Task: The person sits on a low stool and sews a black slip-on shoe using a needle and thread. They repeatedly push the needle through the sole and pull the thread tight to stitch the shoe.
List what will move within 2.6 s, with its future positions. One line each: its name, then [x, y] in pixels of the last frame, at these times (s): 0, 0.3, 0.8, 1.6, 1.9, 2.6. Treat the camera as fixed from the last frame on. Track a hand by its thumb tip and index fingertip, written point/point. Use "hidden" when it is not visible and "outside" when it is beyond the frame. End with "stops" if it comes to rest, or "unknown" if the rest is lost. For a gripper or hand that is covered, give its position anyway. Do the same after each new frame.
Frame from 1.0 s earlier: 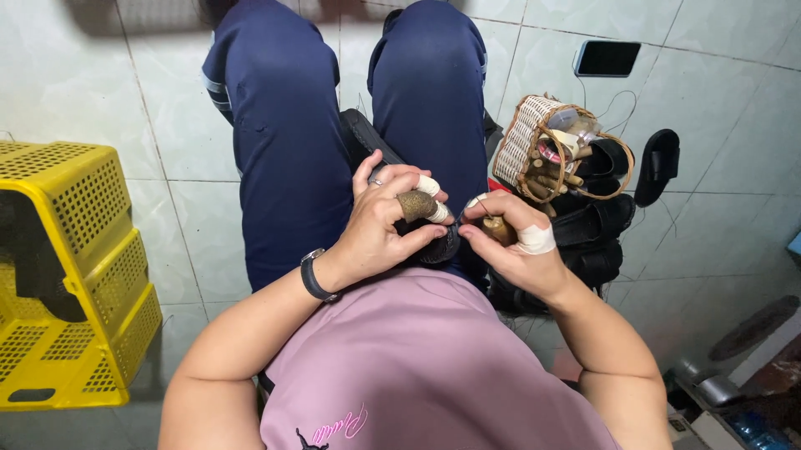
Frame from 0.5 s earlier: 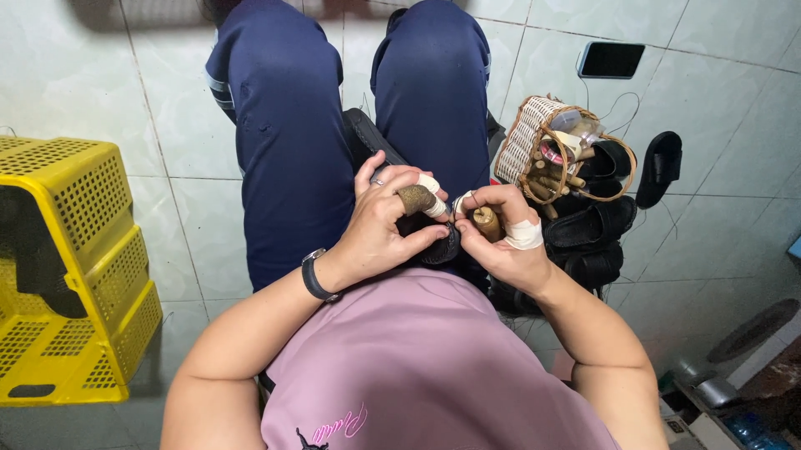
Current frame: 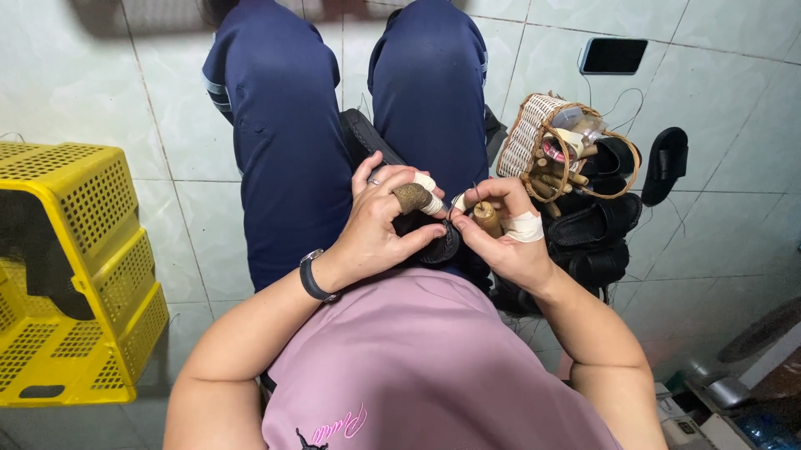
black slip-on shoe: [409, 222] [414, 217] [421, 226] [430, 194] stops
wooden-handled sewing awl: [487, 217] [498, 215] [490, 202] [537, 187] [537, 188] [534, 201]
left hand: [448, 231]/[443, 216] [457, 212]/[443, 208] [428, 185]/[443, 187] [426, 222]/[415, 150] [426, 214]/[419, 152] [415, 203]/[423, 171]
right hand: [457, 217]/[472, 193] [470, 216]/[484, 191] [448, 213]/[468, 171] [519, 178]/[538, 161] [519, 180]/[534, 159] [502, 203]/[521, 168]

